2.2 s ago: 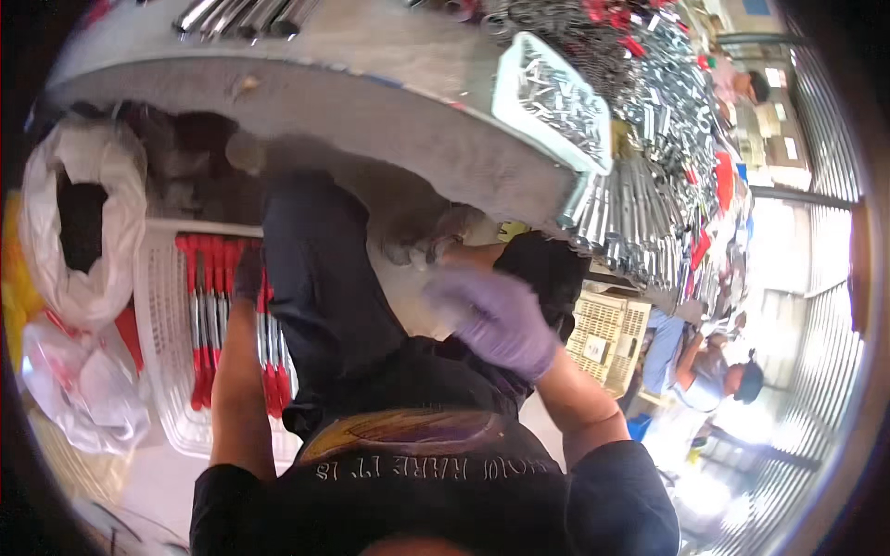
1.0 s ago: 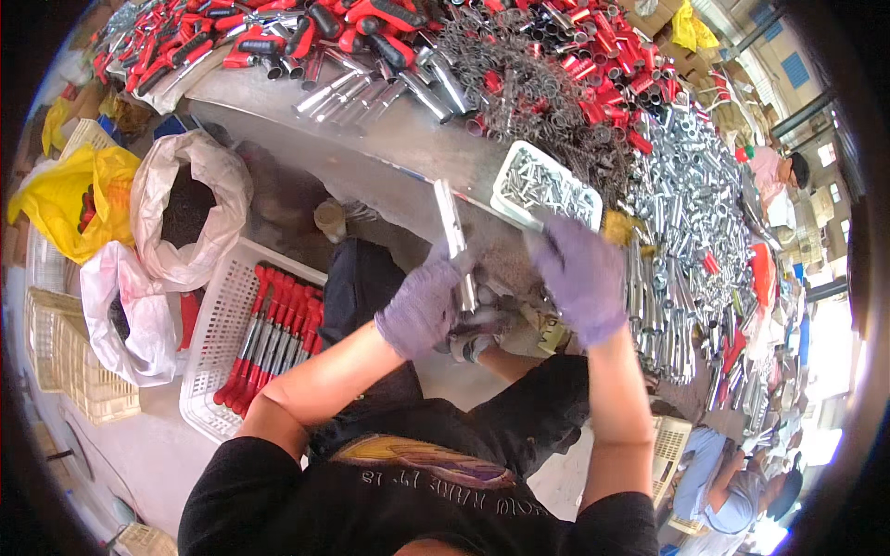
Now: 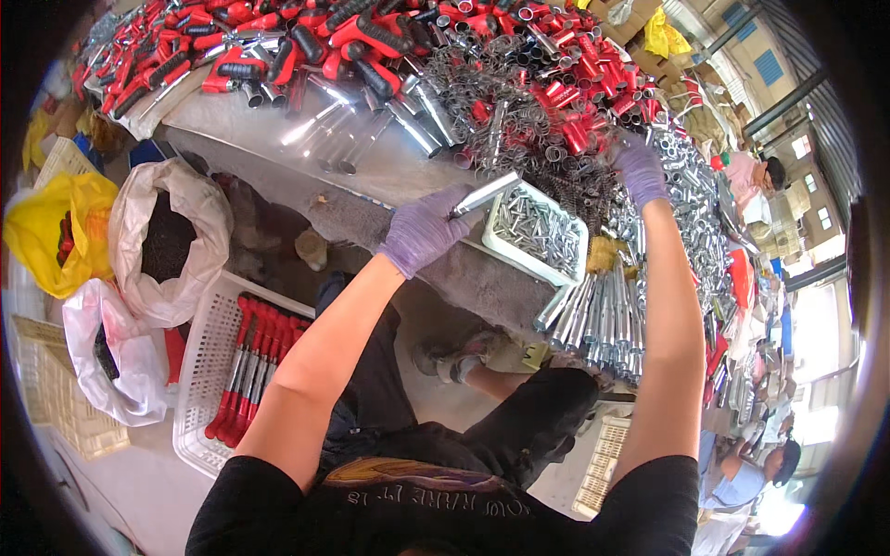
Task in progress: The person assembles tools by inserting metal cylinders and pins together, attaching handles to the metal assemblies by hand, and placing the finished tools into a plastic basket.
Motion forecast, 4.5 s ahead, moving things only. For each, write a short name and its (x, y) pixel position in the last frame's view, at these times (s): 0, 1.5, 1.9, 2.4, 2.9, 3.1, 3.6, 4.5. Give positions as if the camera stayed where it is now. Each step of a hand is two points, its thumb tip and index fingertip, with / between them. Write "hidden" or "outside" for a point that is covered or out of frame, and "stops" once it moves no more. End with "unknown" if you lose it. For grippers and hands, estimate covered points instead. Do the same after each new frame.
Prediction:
slim steel inner tube: (476, 199) (468, 196) (478, 196) (463, 195) (460, 195) (466, 194) (521, 204) (565, 188)
short steel cylinder: hidden hidden hidden hidden hidden hidden (663, 238) (654, 264)
left hand: (480, 218)/(468, 195) (472, 213)/(461, 195) (476, 214)/(467, 194) (469, 212)/(460, 194) (472, 211)/(461, 193) (468, 210)/(456, 194) (537, 232)/(521, 218) (578, 191)/(574, 209)
right hand: (621, 147)/(629, 135) (665, 182)/(664, 173) (670, 198)/(665, 191) (654, 203)/(647, 192) (670, 211)/(666, 200) (662, 218)/(656, 208) (669, 234)/(673, 221) (651, 273)/(652, 254)

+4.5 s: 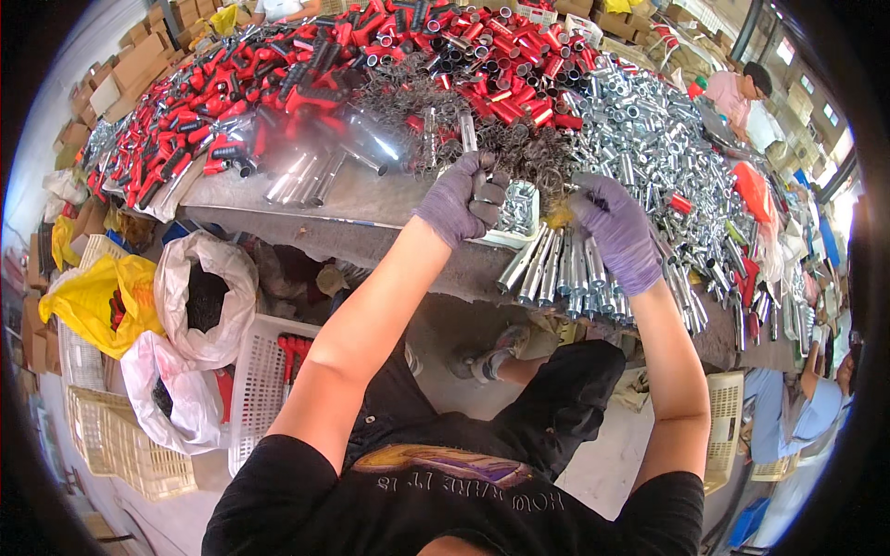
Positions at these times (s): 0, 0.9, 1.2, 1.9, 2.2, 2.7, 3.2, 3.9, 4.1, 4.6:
slim steel inner tube: (473, 156) (482, 158) (497, 166) (528, 195) (522, 195) (517, 168) (524, 162) (551, 156) (550, 174) (550, 191)
short steel cylinder: (581, 189) (591, 192) (570, 189) (568, 197) (555, 217) (551, 221) (549, 207) (597, 198) (590, 207) (565, 226)
left hand: (487, 153)/(487, 170) (486, 152)/(500, 161) (524, 171)/(514, 159) (535, 188)/(547, 208) (531, 191)/(536, 206) (533, 180)/(528, 196) (542, 177)/(535, 191) (572, 171)/(569, 173) (567, 163)/(578, 179) (572, 201)/(575, 217)
right hand: (579, 197)/(577, 180) (592, 184)/(588, 174) (588, 177)/(582, 175) (578, 200)/(578, 194) (566, 239)/(565, 207) (560, 210)/(555, 223) (555, 214)/(560, 211) (616, 182)/(605, 188) (616, 187)/(599, 193) (593, 235)/(593, 230)

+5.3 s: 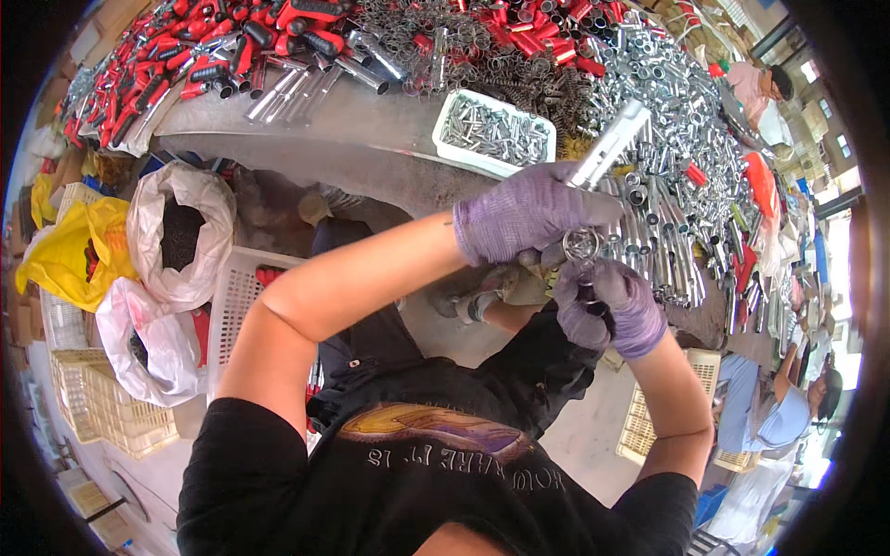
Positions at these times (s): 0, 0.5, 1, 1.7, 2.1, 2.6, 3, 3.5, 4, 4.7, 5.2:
slim steel inner tube: (594, 164) (516, 199) (530, 166) (608, 122) (609, 150) (601, 156) (611, 151) (385, 246) (319, 280) (446, 276) (483, 293)
wide chrome outer tube: (362, 74) (362, 74) (362, 74) (362, 74) (362, 74) (362, 74) (362, 74) (362, 74) (361, 59) (524, 188) (503, 266)
left hand: (613, 223)/(598, 231) (538, 218)/(530, 230) (548, 208)/(521, 198) (602, 138)/(594, 127) (595, 155)/(591, 136) (586, 162)/(588, 141) (598, 165)/(595, 142) (370, 252)/(394, 234) (303, 289)/(325, 287) (425, 258)/(445, 280) (488, 284)/(511, 275)
right hand: (610, 273)/(552, 285) (570, 260)/(580, 229) (591, 246)/(582, 245) (607, 291)/(610, 257) (677, 215)/(676, 202) (684, 175)/(677, 170) (695, 166)/(691, 167) (392, 184)/(406, 182) (374, 77)/(385, 66) (564, 154)/(563, 129) (508, 216)/(510, 226)

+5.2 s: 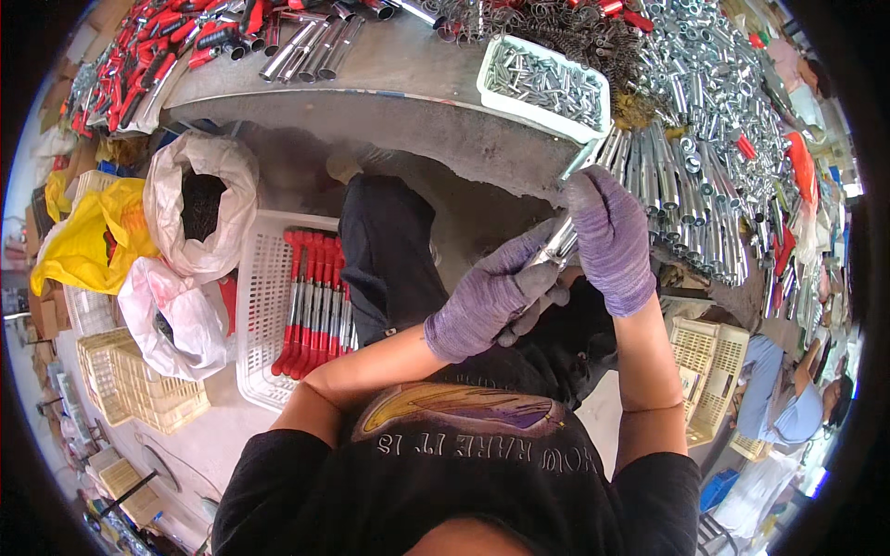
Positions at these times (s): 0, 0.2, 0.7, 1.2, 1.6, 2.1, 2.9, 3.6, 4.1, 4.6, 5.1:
slim steel inner tube: (540, 264) (510, 262) (429, 257) (445, 263) (471, 260) (528, 136) (537, 140) (500, 159) (490, 156) (499, 126) hidden
wide chrome outer tube: (566, 236) (536, 226) (440, 202) (453, 198) (496, 240) (554, 125) (565, 136) (463, 136) (447, 129) (530, 121) hidden
small steel pin: hidden hidden (539, 80) (468, 220) hidden hidden hidden hidden hidden hidden hidden
left hand: (549, 256)/(568, 243) (517, 255)/(535, 236) (426, 227)/(453, 228) (453, 233)/(470, 211) (483, 276)/(483, 224) (559, 170)/(553, 124) (560, 176)/(562, 138) (459, 136)/(459, 111) (447, 74)/(452, 83) (496, 147)/(507, 99) (525, 121)/(517, 111)
right hand: (572, 180)/(570, 189) (541, 176)/(547, 181) (555, 87)/(547, 80) (475, 231)/(479, 213) (502, 264)/(499, 220) (565, 152)/(570, 115) (574, 158)/(579, 120) (502, 168)/(509, 141) (492, 170)/(500, 139) (513, 128)/(530, 96) (508, 66)/(522, 61)

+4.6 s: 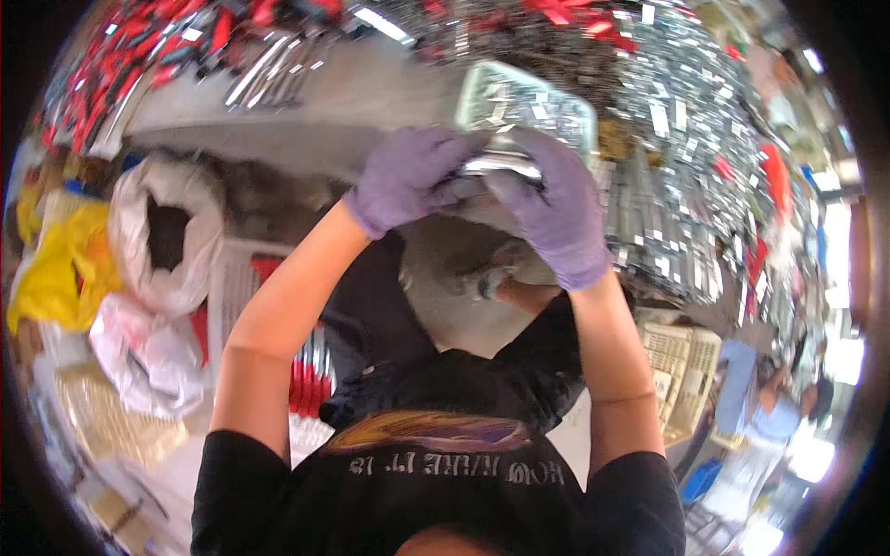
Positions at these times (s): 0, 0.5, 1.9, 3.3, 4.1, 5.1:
slim steel inner tube: (473, 167) hidden (508, 246) hidden (370, 110) (474, 164)
wide chrome outer tube: (509, 165) hidden (537, 226) hidden hidden hidden
red metal sleeve with lettering: hidden hidden (593, 188) (426, 252) (390, 65) (536, 153)
dark coil spring: hidden hidden hidden (597, 72) (408, 7) hidden
left hand: (468, 186)/(481, 135) (502, 164)/(492, 150) (527, 268)/(525, 242) (415, 287)/(422, 260) (411, 117)/(390, 80) (496, 195)/(505, 140)
right hand: (490, 173)/(507, 133) (486, 103)/(501, 96) (591, 197)/(597, 149) (596, 78)/(601, 77) outside (656, 178)/(653, 100)

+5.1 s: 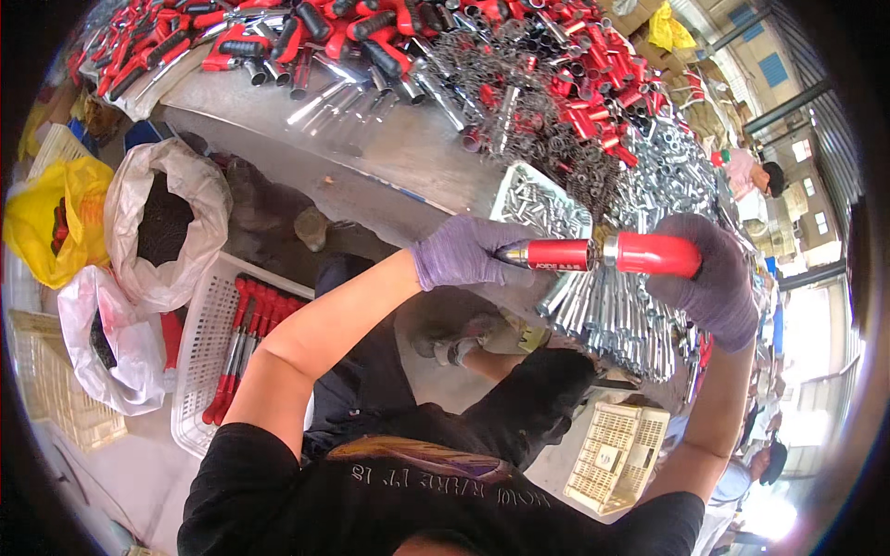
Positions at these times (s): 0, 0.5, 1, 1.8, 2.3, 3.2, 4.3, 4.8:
slim steel inner tube: (509, 253) (537, 279) (541, 295) (528, 285) (528, 287) (544, 262) (530, 276) (528, 277)
red metal sleeve with lettering: (559, 254) (580, 289) (584, 306) (569, 300) (566, 299) (579, 259) (571, 282) (570, 285)
red and black pistol-grip handle: (659, 256) (667, 310) (653, 322) (635, 316) (631, 314) (645, 256) (640, 289) (638, 293)
left hand: (523, 282)/(535, 238) (547, 309)/(566, 271) (548, 319)/(555, 282) (541, 311)/(546, 278) (541, 316)/(544, 293) (549, 276)/(549, 244) (549, 294)/(550, 262) (548, 296)/(554, 264)
right hand: (650, 290)/(659, 238) (658, 337)/(667, 296) (633, 332)/(638, 307) (620, 331)/(629, 299) (618, 332)/(630, 300) (626, 281)/(637, 251) (621, 310)/(630, 275) (619, 310)/(629, 278)

